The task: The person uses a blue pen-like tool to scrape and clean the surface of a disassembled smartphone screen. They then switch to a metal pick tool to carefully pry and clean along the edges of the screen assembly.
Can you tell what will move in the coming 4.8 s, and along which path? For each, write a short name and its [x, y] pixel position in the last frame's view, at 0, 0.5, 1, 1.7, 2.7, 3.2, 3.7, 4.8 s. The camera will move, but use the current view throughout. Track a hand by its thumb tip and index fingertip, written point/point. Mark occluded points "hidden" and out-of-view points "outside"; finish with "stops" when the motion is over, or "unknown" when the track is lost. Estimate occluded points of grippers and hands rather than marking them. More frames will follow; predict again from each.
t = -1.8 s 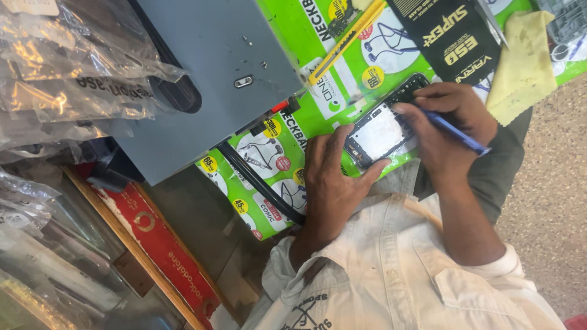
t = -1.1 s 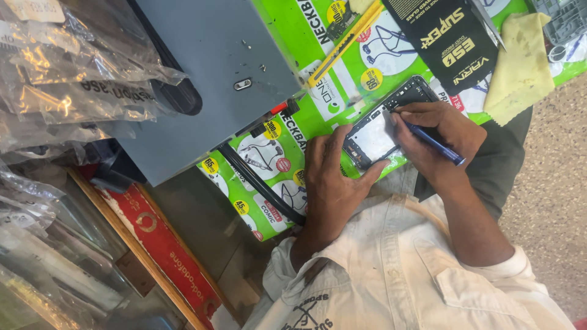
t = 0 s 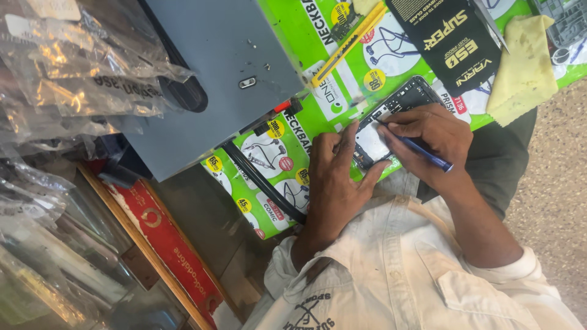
blue pen-like tool: [417, 149] [427, 145] [431, 140] [428, 143] [433, 144] [436, 137] [439, 140] [424, 138]
right hand: [380, 132]/[395, 130] [391, 117]/[409, 119] [401, 107]/[420, 117] [401, 105]/[418, 118] [403, 111]/[421, 121] [413, 98]/[428, 115] [408, 109]/[428, 121] [396, 108]/[408, 113]

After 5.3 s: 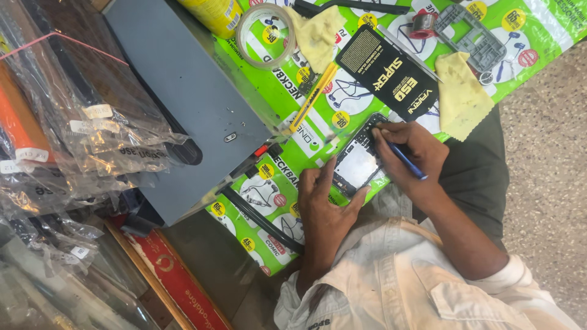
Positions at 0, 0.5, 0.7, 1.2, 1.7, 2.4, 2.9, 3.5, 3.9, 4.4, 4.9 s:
blue pen-like tool: [402, 157] [399, 159] [400, 157] [399, 162] [399, 159] [403, 159] [399, 159] [404, 160] [400, 161] [395, 161] [438, 144]
right hand: [375, 131]/[385, 134] [372, 136]/[385, 140] [375, 131]/[388, 136] [367, 144]/[381, 148] [371, 134]/[384, 140] [375, 136]/[386, 140] [375, 128]/[390, 140] [372, 139]/[390, 147] [370, 134]/[388, 145] [369, 132]/[384, 142] [418, 120]/[402, 124]

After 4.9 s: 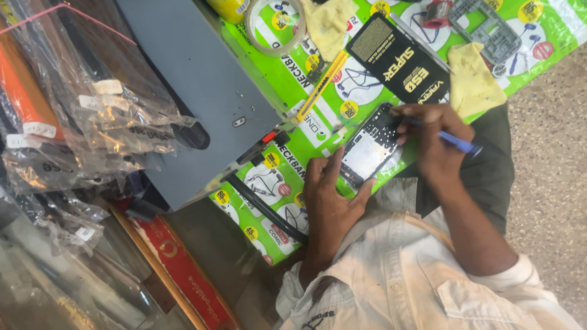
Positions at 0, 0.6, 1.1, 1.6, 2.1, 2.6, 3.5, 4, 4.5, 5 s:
disassembled smartphone screen frame: [371, 148] [369, 146] [369, 144] [373, 145] [372, 143] [377, 138] [365, 145] [353, 150] [354, 150] [361, 149]
blue pen-like tool: [447, 138] [419, 136] [418, 132] [493, 90] [477, 165] [442, 162] [396, 52] [377, 42] stops
metal tweezer-like pick: [421, 42] [421, 42] [421, 42] [421, 42] [421, 42] [421, 42] [421, 42] [421, 42] [459, 94] [456, 147]
left hand: [372, 183]/[341, 146] [370, 179]/[342, 143] [369, 177]/[340, 142] [369, 179]/[341, 144] [371, 178]/[335, 142] [408, 150]/[369, 110] [388, 151]/[363, 119] [376, 154]/[353, 126] [374, 153]/[352, 124] [383, 154]/[359, 124]
right hand: [427, 113]/[410, 116] [407, 112]/[376, 102] [391, 110]/[389, 97] [461, 53]/[467, 51] [445, 130]/[445, 122] [415, 147]/[427, 139] [384, 57]/[403, 58] [420, 53]/[432, 47] [444, 96]/[465, 82] [419, 135]/[438, 135]

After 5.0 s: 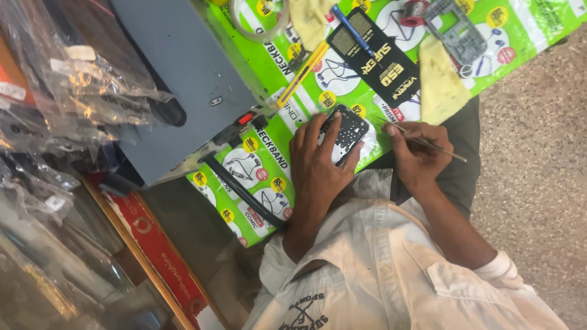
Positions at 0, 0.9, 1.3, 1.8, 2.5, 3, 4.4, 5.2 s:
disassembled smartphone screen frame: [338, 139] [343, 139] [345, 139] [342, 138] [344, 140] [338, 140] [344, 155] [340, 155]
metal tweezer-like pick: [426, 142] [400, 153] [401, 152] [396, 135] [391, 106] [382, 108] [385, 124] [374, 121]
left hand: [359, 146]/[338, 115] [361, 150]/[341, 118] [363, 152]/[342, 117] [360, 152]/[342, 116] [361, 151]/[343, 117] [357, 150]/[340, 118] [339, 135]/[338, 109] [335, 133]/[327, 102]
right hand: [395, 130]/[412, 131] [374, 135]/[380, 137] [378, 138]/[383, 139] [371, 124]/[373, 123] [360, 109]/[365, 106] [350, 111]/[355, 109] [354, 130]/[361, 118] [348, 127]/[354, 117]

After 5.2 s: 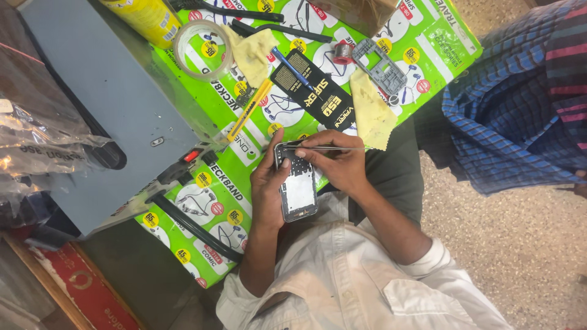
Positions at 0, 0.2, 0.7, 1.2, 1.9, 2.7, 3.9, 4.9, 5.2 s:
disassembled smartphone screen frame: [296, 182] [300, 182] [305, 180] [305, 181] [295, 189] [304, 184] [305, 188] stops
metal tweezer-like pick: [323, 148] [334, 155] [338, 155] [336, 156] [319, 175] [334, 172] [336, 174] stops
left hand: [289, 161]/[280, 132] [295, 165]/[284, 134] [301, 163]/[293, 133] [296, 163]/[297, 137] [274, 160]/[283, 148] [286, 165]/[294, 143] [289, 169]/[301, 145] [297, 163]/[305, 149] [295, 168]/[305, 148]
right hand: [301, 154]/[305, 145] [304, 158]/[309, 150] [308, 158]/[316, 152] [305, 159]/[313, 153] [285, 168]/[291, 162] [298, 166]/[309, 163] [301, 171]/[313, 166] [304, 164]/[317, 162] [306, 169]/[318, 166]

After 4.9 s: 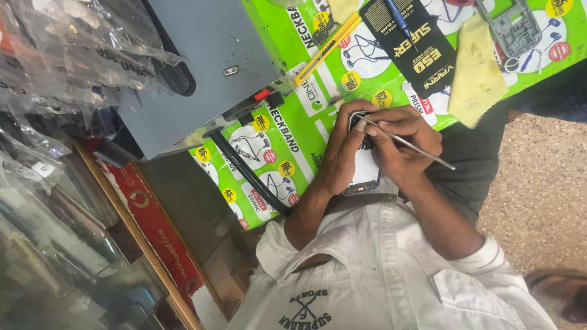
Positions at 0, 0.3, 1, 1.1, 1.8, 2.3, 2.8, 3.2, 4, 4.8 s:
metal tweezer-like pick: [405, 142] [408, 142] [407, 139] [409, 138] [405, 142] [412, 134] [398, 139] [411, 129] [405, 142] [407, 143]
left hand: [361, 123]/[373, 108] [359, 128]/[373, 107] [356, 127]/[372, 105] [356, 128]/[372, 107] [359, 122]/[371, 109] [366, 118]/[375, 103] [348, 116]/[368, 104] [359, 132]/[372, 102] [365, 125]/[379, 109] [366, 125]/[380, 109]
right hand: [369, 125]/[385, 125] [369, 131]/[384, 130] [367, 130]/[380, 130] [368, 130]/[382, 129] [366, 127]/[381, 129] [376, 119]/[388, 121] [360, 128]/[366, 124] [383, 122]/[391, 121] [375, 127]/[391, 130] [376, 127]/[392, 131]

